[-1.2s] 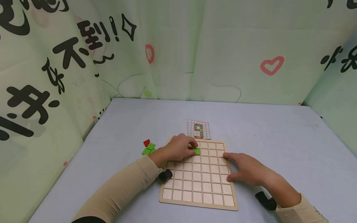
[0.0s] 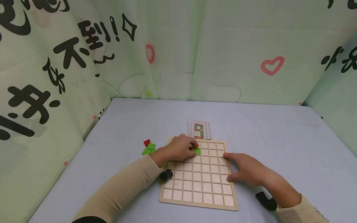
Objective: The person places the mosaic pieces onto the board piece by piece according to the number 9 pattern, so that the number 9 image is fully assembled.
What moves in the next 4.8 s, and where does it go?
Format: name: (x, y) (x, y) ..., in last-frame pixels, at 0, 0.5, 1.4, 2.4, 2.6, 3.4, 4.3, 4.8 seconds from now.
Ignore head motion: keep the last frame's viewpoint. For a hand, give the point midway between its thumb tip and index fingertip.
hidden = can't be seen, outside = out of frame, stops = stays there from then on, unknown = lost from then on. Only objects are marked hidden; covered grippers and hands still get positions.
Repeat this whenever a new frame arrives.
left hand: (202, 150) (202, 150) (197, 148) (184, 145) (181, 144) (171, 142) (170, 144) (170, 147)

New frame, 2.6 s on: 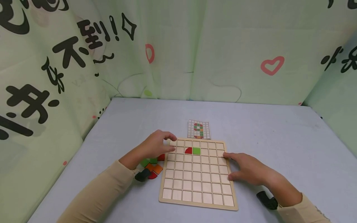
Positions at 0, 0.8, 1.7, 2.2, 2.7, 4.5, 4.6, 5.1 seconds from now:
left hand: (181, 144) (170, 142) (169, 144) stops

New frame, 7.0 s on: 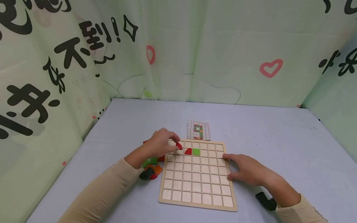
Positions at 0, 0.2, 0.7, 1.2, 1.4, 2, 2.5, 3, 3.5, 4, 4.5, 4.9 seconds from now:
red quarter-circle mosaic piece: (179, 146) (182, 146) (187, 147) (194, 147) (196, 147) (202, 147) (203, 148) (204, 150) (204, 152) stops
left hand: (184, 144) (187, 145) (192, 145) (198, 145) (200, 146) (206, 146) (208, 146) (208, 148) stops

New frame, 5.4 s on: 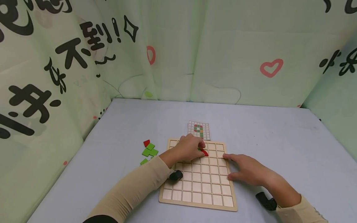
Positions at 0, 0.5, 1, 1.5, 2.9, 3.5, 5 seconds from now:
left hand: (209, 150) (208, 150) (208, 151) (209, 149) (186, 137) (173, 135) (156, 139)

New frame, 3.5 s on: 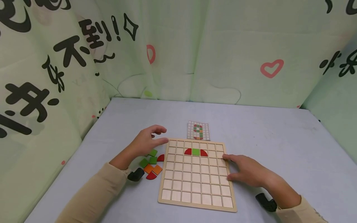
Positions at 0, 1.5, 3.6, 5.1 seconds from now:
left hand: (172, 135) (155, 139) (156, 144) (158, 143)

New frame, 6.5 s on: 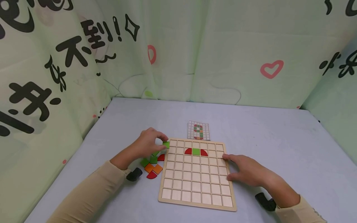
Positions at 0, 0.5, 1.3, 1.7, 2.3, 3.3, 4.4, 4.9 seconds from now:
green square mosaic piece: (166, 145) (174, 147) (182, 150) (185, 152) (186, 156) (187, 158) stops
left hand: (172, 144) (181, 146) (189, 150) (191, 152) (192, 156) stops

